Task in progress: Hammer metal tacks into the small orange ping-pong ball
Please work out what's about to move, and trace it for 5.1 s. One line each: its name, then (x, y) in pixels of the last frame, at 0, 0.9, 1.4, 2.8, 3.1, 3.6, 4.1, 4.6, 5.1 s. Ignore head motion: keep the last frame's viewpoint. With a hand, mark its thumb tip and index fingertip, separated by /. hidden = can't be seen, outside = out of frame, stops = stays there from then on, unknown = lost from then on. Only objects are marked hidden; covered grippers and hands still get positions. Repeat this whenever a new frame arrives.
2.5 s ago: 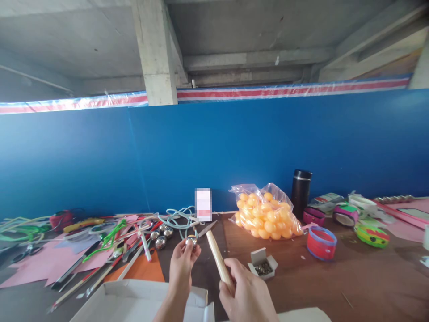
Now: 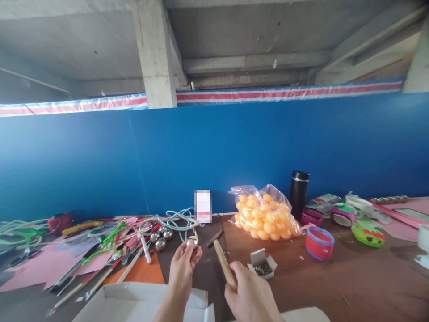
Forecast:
wooden-handled hammer: (223, 263) (234, 286) stops
tack-studded orange ping-pong ball: (192, 243) (196, 244) (196, 245) (199, 245) (210, 247) (218, 253) (220, 254) (215, 250) (209, 246)
left hand: (192, 243)/(192, 242) (197, 243)/(195, 241) (198, 244)/(197, 242) (201, 244)/(198, 241) (210, 247)/(209, 242) (218, 252)/(220, 246) (217, 254)/(222, 248) (212, 251)/(217, 245) (207, 248)/(208, 243)
right hand: (237, 285)/(232, 278) (256, 259)/(254, 264) (263, 262)/(261, 267) (258, 257)/(257, 261) (238, 252)/(238, 257) (232, 256)/(234, 263) (232, 256)/(235, 264) (240, 252)/(240, 257) (265, 236)/(263, 236)

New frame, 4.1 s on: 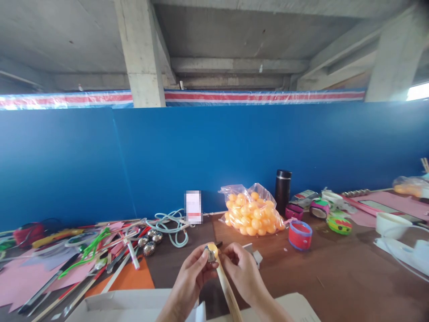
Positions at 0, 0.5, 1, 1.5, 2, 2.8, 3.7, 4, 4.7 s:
tack-studded orange ping-pong ball: (211, 252) (207, 249) (200, 245) (200, 246) (201, 247) (202, 248) stops
small white box of tacks: (253, 257) (253, 257) (253, 257) (248, 262) (254, 235) (241, 259) (229, 254) stops
left hand: (208, 252)/(214, 246) (203, 250)/(208, 244) (199, 247)/(200, 242) (199, 247)/(199, 242) (201, 247)/(201, 243) (201, 251)/(200, 245) (200, 250)/(199, 245) (201, 249)/(200, 244) (202, 248)/(203, 246)
right hand: (223, 253)/(226, 261) (230, 249)/(231, 253) (253, 231)/(252, 232) (257, 254)/(254, 249) (263, 237)/(263, 239) (247, 252)/(243, 244) (272, 242)/(268, 239) (264, 238)/(263, 237) (227, 248)/(226, 248)

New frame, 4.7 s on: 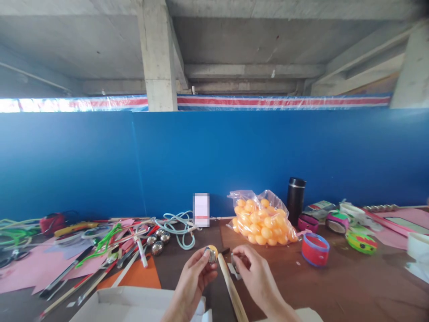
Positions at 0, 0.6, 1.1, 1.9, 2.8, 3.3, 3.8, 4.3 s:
tack-studded orange ping-pong ball: (211, 254) (214, 256) (214, 255) (216, 259) (217, 261) stops
metal tack: (232, 256) (222, 263) (221, 261) (221, 262) hidden hidden hidden hidden
left hand: (210, 253)/(211, 250) (211, 254)/(216, 252) (209, 255)/(214, 253) (214, 256)/(219, 259) stops
right hand: (236, 256)/(234, 255) (226, 258)/(226, 269) (227, 258)/(225, 262) (225, 261)/(222, 266) (226, 260)/(225, 268) stops

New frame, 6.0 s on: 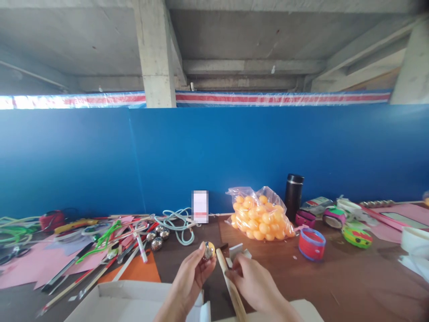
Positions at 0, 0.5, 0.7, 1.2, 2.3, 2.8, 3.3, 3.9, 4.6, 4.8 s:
wooden-handled hammer: (229, 279) (227, 270) (224, 257) (218, 257) (211, 258) (210, 258) (211, 258) (210, 256) (215, 253) (211, 257)
tack-studded orange ping-pong ball: (208, 250) (195, 245) (190, 244) stops
left hand: (206, 247)/(210, 249) (194, 243)/(195, 241) (190, 243)/(190, 241) (188, 243)/(187, 242) (186, 243)/(187, 236) (185, 242)/(186, 236) (185, 243)/(187, 240) (186, 240)/(190, 241) stops
right hand: (228, 271)/(234, 273) (232, 279)/(231, 278) (230, 272)/(231, 271) (228, 279)/(227, 274) (227, 282)/(221, 272) (225, 280)/(219, 271) (227, 280)/(220, 272) (225, 279)/(219, 270) (226, 275)/(221, 266) (226, 279)/(220, 270)

